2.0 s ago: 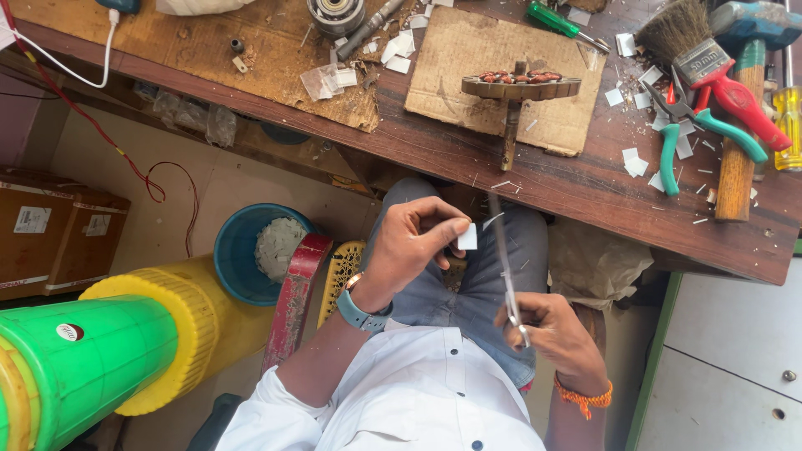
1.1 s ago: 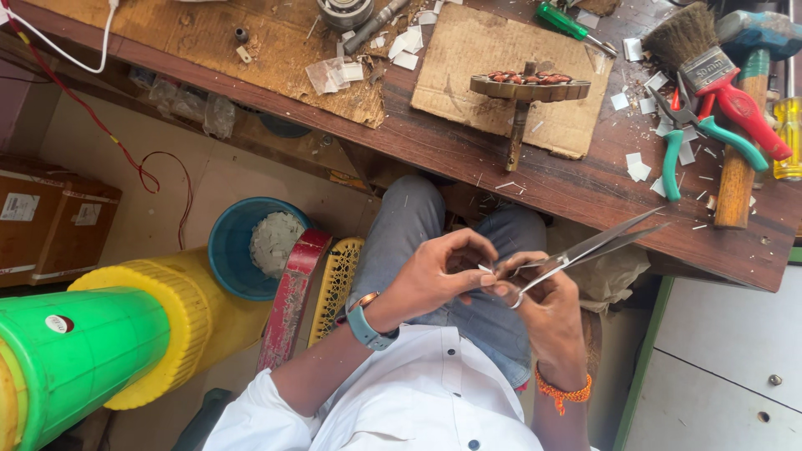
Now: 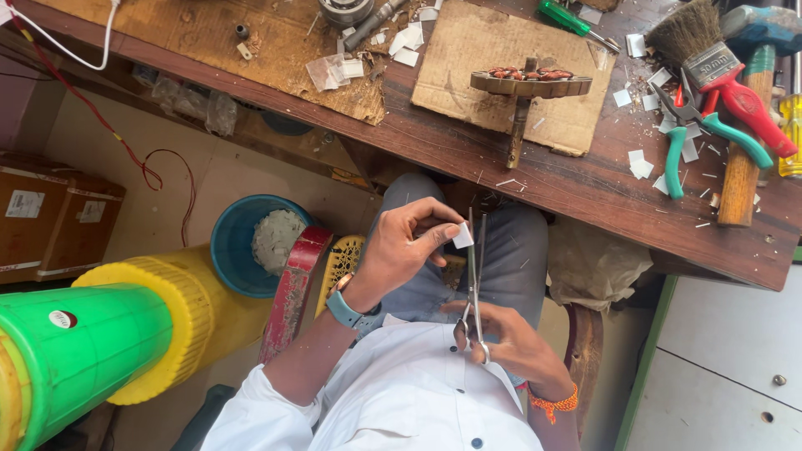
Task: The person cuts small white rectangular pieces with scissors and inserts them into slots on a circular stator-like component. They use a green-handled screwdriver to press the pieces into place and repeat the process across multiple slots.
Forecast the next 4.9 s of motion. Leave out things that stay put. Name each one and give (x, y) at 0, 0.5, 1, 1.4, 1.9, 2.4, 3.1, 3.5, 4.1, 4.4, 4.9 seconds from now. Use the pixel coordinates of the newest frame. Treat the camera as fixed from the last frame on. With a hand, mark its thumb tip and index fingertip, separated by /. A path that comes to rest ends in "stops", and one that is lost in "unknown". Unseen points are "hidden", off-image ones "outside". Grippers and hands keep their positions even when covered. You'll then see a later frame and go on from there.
steel scissors: (472, 291) (472, 294) (481, 294) (484, 291) (519, 261) (478, 291) (559, 249) (625, 210) (600, 137) stops
small white rectangular piece: (462, 236) (460, 248) (470, 251) (472, 248) (476, 224) (478, 230) (450, 205) (445, 238) (462, 250) (481, 250) (504, 270)
left hand: (457, 228)/(461, 221) (458, 233)/(458, 237) (468, 237)/(466, 240) (471, 233)/(470, 238) (466, 218)/(470, 213) (472, 224)/(475, 222) (442, 206)/(447, 205) (436, 238)/(439, 233) (456, 246)/(456, 244) (474, 246)/(473, 245) (502, 267)/(499, 267)
right hand: (463, 359)/(445, 315) (472, 364)/(453, 319) (481, 362)/(464, 322) (480, 362)/(467, 324) (500, 325)/(484, 298) (462, 361)/(450, 313) (529, 295)/(524, 274) (617, 238)/(633, 192) (588, 212)/(603, 195) (490, 257)/(495, 236) (504, 278)/(515, 268)

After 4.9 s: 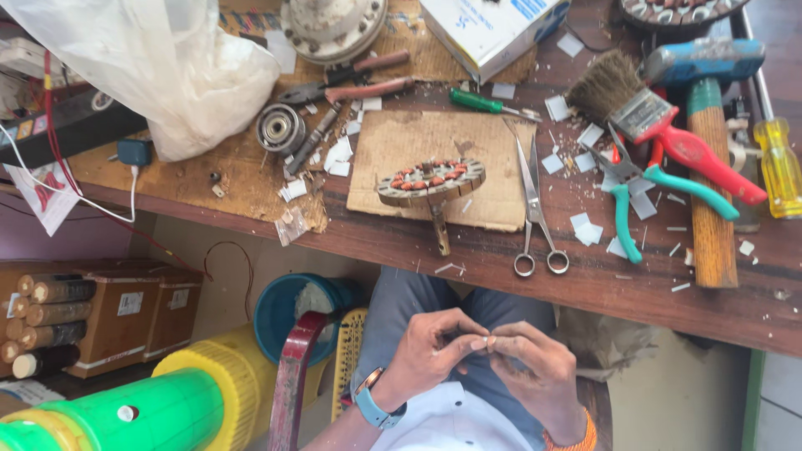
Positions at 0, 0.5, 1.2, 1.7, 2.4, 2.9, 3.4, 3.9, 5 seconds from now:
small white rectangular piece: (486, 342) (469, 352) (482, 353) (465, 361) (462, 354) (467, 339) (467, 371) (491, 347) (465, 245)
circular stator with shaft: (431, 183) (431, 183) (431, 183) (431, 183) (431, 183) (431, 183) (431, 183) (431, 183) (439, 211)
left hand: (481, 340)/(483, 338) (467, 355)/(461, 349) (467, 355)/(474, 347) (461, 365)/(460, 353) (456, 366)/(445, 357) (454, 356)/(450, 342) (462, 383)/(458, 367) (458, 367)/(450, 319) (443, 220)/(444, 190)
right hand: (490, 349)/(495, 341) (476, 351)/(480, 344) (493, 348)/(497, 339) (468, 355)/(479, 362) (474, 353)/(478, 343) (480, 335)/(484, 329) (480, 366)/(483, 356) (496, 349)/(501, 344) (474, 241)/(474, 242)

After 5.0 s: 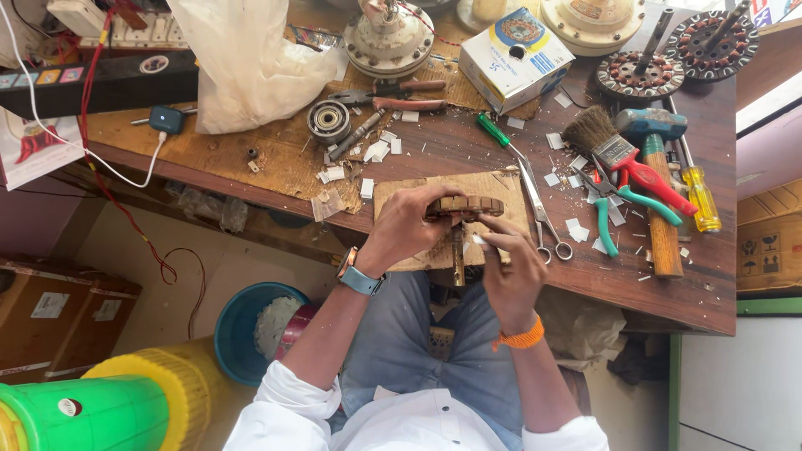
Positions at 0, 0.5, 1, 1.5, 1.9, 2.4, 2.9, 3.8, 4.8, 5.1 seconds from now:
small white rectangular piece: (477, 239) (464, 223) (480, 225) (478, 222) (477, 222) (482, 214) (485, 207) (486, 216) (477, 217) (479, 212)
circular stator with shaft: (461, 207) (462, 201) (461, 200) (468, 195) (466, 187) (463, 201) stops
left hand: (458, 219)/(462, 192) (455, 216)/(471, 184) (457, 215)/(463, 193) (461, 212)/(470, 190) (468, 205)/(475, 181) (465, 216)/(475, 193) (468, 216)/(478, 189) (478, 220)/(491, 192) (466, 226)/(484, 196) (473, 223)/(484, 195)
right hand: (484, 237)/(488, 235) (472, 225)/(476, 220) (487, 221)/(491, 221) (483, 218)/(489, 217) (484, 218)/(491, 217) (488, 216)/(497, 211) (494, 210)/(497, 202) (498, 219)/(495, 209) (490, 223)/(488, 211) (494, 215)/(491, 202)

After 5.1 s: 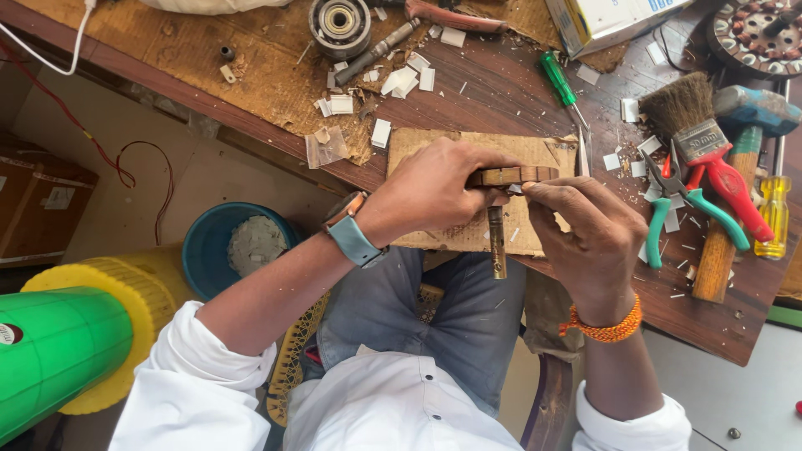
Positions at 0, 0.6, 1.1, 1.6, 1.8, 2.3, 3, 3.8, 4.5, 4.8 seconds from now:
circular stator with shaft: (508, 177) (521, 173) (527, 166) (528, 154) (530, 155) (520, 157) (509, 182) (513, 185) (507, 189) (511, 192)
left hand: (502, 199)/(523, 165) (518, 192)/(532, 164) (519, 187)/(533, 162) (522, 178)/(534, 159) (520, 180)/(526, 165) (509, 186)/(529, 157) (492, 199)/(525, 165) (508, 218)/(542, 164) (507, 203)/(513, 168) (506, 211)/(510, 177)
right hand: (532, 195)/(534, 183) (546, 199)/(543, 185) (548, 197)/(541, 181) (547, 193)/(530, 171) (553, 196)/(531, 173) (532, 180)/(522, 178) (514, 202)/(528, 157) (512, 204)/(543, 153) (512, 200)/(533, 171) (515, 207)/(538, 174)

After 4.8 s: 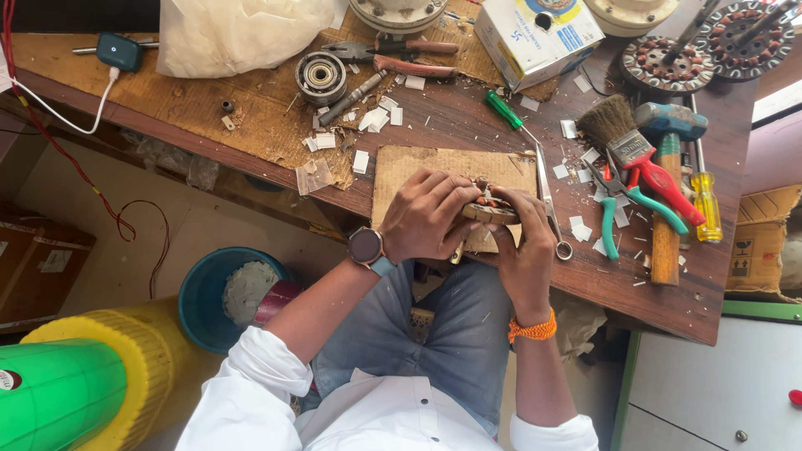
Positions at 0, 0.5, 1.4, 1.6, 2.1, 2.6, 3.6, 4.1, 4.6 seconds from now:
green-handled screwdriver: (513, 119) (513, 119) (513, 119) (513, 119) (513, 119) (626, 164) (516, 264) (517, 260) (564, 249)
left hand: (478, 223)/(477, 191) (476, 237)/(476, 205) (477, 241)/(479, 211) (475, 235)/(480, 204) (474, 223)/(474, 193) (482, 231)/(476, 205) (479, 223)/(489, 201) (478, 222)/(488, 203) (471, 232)/(485, 203)
right hand: (485, 219)/(500, 188) (490, 231)/(498, 211) (494, 233)/(504, 216) (494, 229)/(502, 208) (527, 127)/(527, 110) (596, 157)/(618, 143) (494, 248)/(514, 245) (495, 243)/(512, 240) (544, 243)/(561, 232)

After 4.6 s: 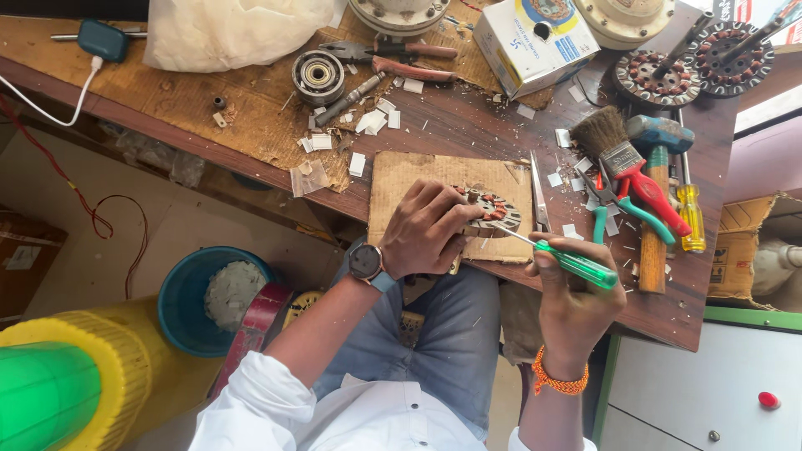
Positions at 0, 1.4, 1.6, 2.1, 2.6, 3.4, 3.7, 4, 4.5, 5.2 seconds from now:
circular stator with shaft: (481, 212) (481, 214) (474, 213) (471, 213) (468, 205) (483, 195) (485, 200) stops
green-handled screwdriver: (559, 257) (611, 280) (614, 292) (614, 303) (640, 318) (544, 238) (551, 242) (546, 247) (539, 248) (519, 250)
left hand: (465, 237)/(480, 209) (486, 246)/(477, 214) (473, 238)/(465, 215) (472, 235)/(458, 216) (445, 221)/(468, 200) (461, 203)/(500, 176) (455, 207)/(504, 185) (466, 213)/(504, 187) (477, 224)/(503, 189) (475, 226)/(502, 190)
right hand: (539, 250)/(555, 240) (600, 271)/(610, 265) (606, 293)/(614, 280) (608, 301)/(610, 293) (637, 317)/(633, 307) (525, 229)/(539, 220) (530, 233)/(546, 224) (522, 236)/(540, 225) (518, 238)/(534, 230) (503, 244)/(516, 235)

